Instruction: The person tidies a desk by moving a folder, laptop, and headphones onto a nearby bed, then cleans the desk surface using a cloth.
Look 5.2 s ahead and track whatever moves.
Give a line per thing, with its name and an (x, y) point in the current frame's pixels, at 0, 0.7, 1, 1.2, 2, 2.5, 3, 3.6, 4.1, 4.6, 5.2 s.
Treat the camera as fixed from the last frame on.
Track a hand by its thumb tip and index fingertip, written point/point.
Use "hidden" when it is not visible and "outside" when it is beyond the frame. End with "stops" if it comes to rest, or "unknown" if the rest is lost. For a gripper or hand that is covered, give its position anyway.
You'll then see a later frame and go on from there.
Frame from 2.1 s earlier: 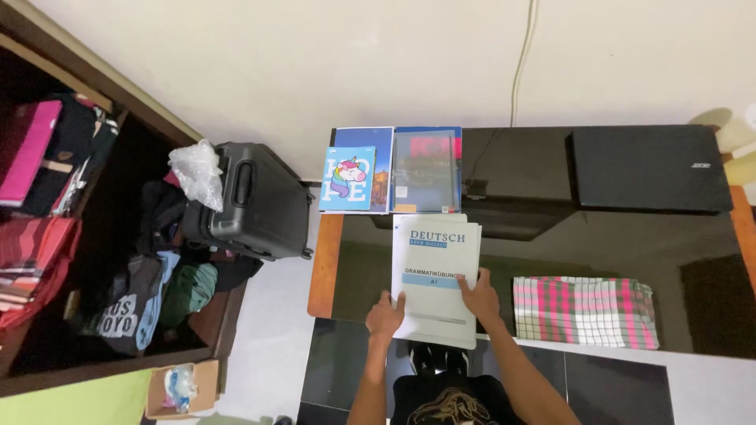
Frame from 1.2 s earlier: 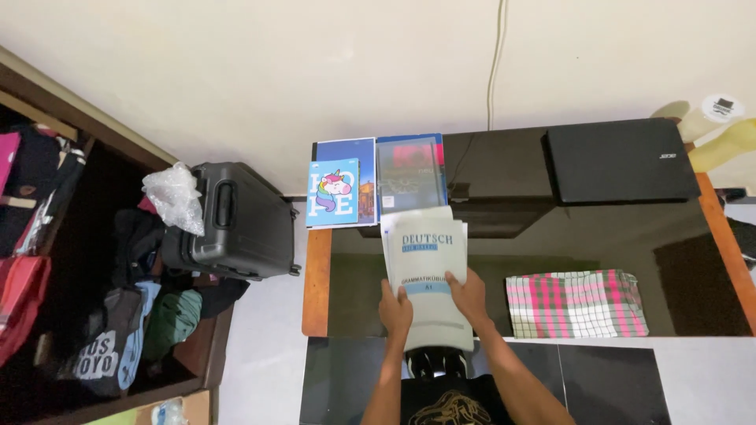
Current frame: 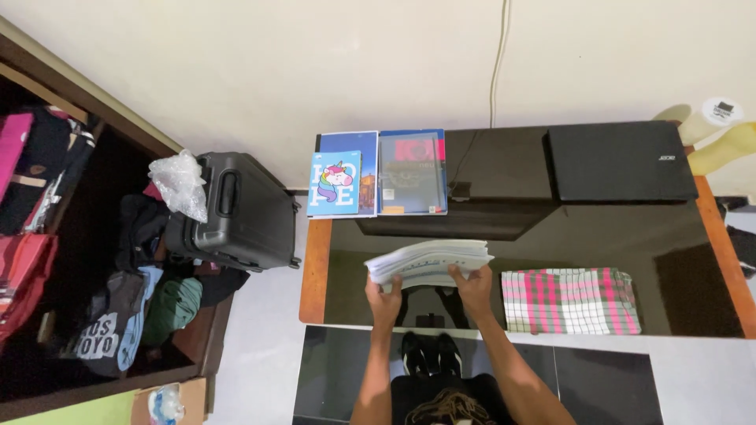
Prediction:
stack of white Deutsch grammar papers: (428, 260) (425, 258) (425, 259) (426, 260) (425, 259) (430, 246) (426, 248) (424, 254) (421, 235) (410, 207) (402, 168)
left hand: (397, 275)/(385, 261) (386, 259)/(384, 262) (387, 255)/(387, 265) (387, 249)/(385, 259) (389, 256)/(386, 259) (403, 264)/(386, 252) (394, 262)/(390, 250) (387, 269)/(384, 261) (392, 250)/(382, 246) (385, 224)/(373, 209) (378, 170)/(365, 160)
right hand: (449, 264)/(455, 250) (458, 247)/(463, 248) (465, 230)/(466, 251) (464, 236)/(462, 251) (454, 242)/(455, 239) (455, 242)/(460, 236) (454, 250)/(464, 232) (453, 261)/(463, 236) (450, 242)/(454, 241) (433, 212)/(442, 212) (425, 162)/(432, 171)

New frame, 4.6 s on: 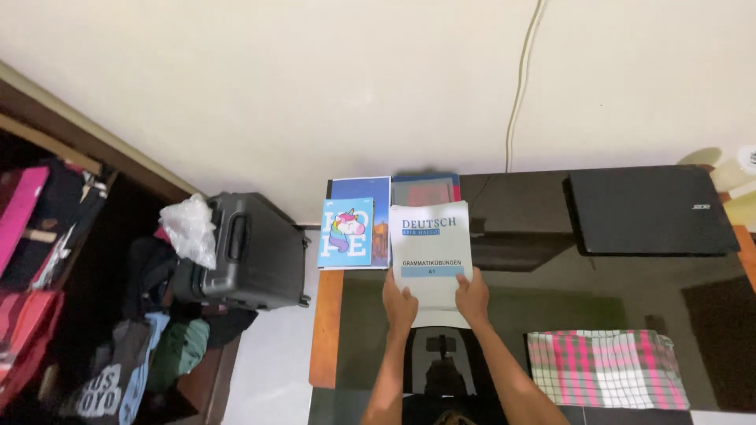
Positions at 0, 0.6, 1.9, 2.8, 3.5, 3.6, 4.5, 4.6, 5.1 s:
stack of white Deutsch grammar papers: (431, 263) (421, 219) (424, 221) (424, 221) (424, 221) (424, 221) hidden hidden hidden
left hand: (407, 287)/(393, 270) (397, 227)/(383, 215) (425, 272)/(426, 269) outside outside outside outside outside outside
right hand: (457, 273)/(466, 270) (447, 217)/(453, 224) (433, 266)/(436, 261) outside outside outside outside outside outside

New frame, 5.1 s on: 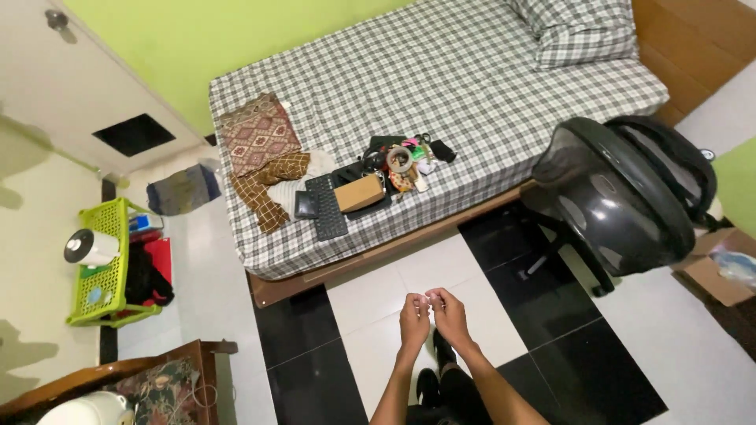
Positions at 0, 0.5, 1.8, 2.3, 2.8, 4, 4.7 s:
left hand: (423, 299)/(424, 301) (406, 231)/(405, 231) (360, 154)/(361, 150) (353, 149)/(350, 148) (360, 155)/(352, 150) (360, 133)/(347, 123) (366, 149)/(356, 135)
right hand: (433, 295)/(424, 293) (411, 225)/(407, 220) (361, 143)/(368, 134) (358, 142)/(364, 128) (362, 153)/(365, 142) (360, 123)/(368, 109) (371, 144)/(379, 128)

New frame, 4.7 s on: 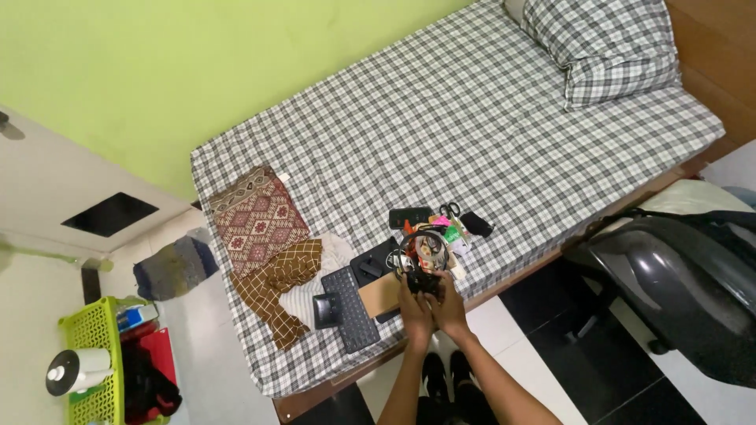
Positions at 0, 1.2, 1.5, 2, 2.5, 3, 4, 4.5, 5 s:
black wired headset: (424, 267) (571, 339) (636, 404) outside outside outside outside outside outside
left hand: (416, 290)/(401, 273) (557, 363)/(548, 334) (616, 424)/(614, 392) outside outside outside outside outside outside
right hand: (425, 292)/(434, 269) (565, 372)/(584, 358) outside outside outside outside outside outside outside

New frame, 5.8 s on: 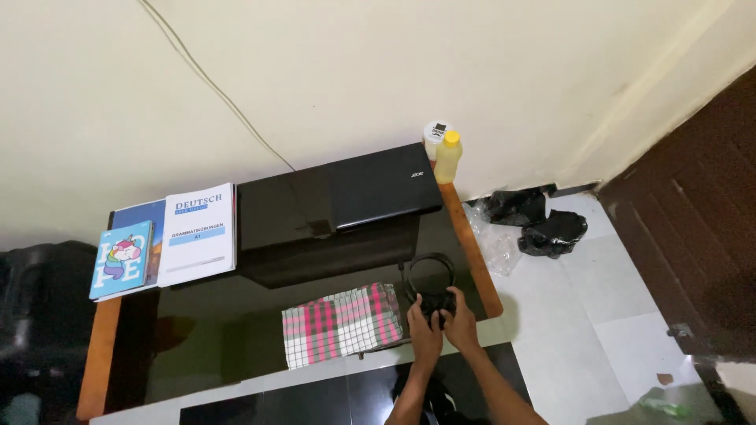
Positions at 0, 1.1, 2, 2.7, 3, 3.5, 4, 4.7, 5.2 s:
left hand: (434, 309)/(419, 295) (416, 341)/(410, 331) outside outside outside outside outside outside outside
right hand: (444, 309)/(447, 288) (425, 330)/(425, 310) outside outside outside outside outside outside outside

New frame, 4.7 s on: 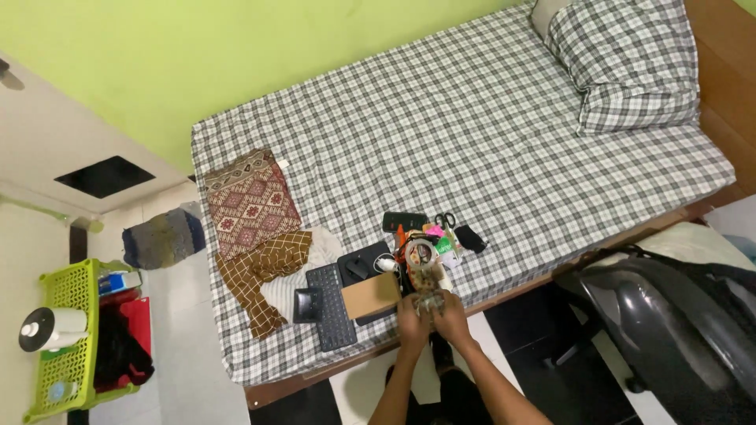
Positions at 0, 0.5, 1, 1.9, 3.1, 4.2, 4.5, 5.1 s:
tape roll with black eyeglasses: (419, 253) (419, 253) (420, 250) (427, 252) (514, 334) outside outside outside
left hand: (421, 302)/(418, 295) (427, 261)/(423, 255) (414, 245)/(393, 237) (416, 244)/(405, 233) (517, 335)/(517, 332) outside outside outside
right hand: (431, 303)/(435, 291) (433, 261)/(440, 250) (416, 239)/(435, 217) (433, 230)/(442, 217) (550, 355)/(575, 348) outside outside outside

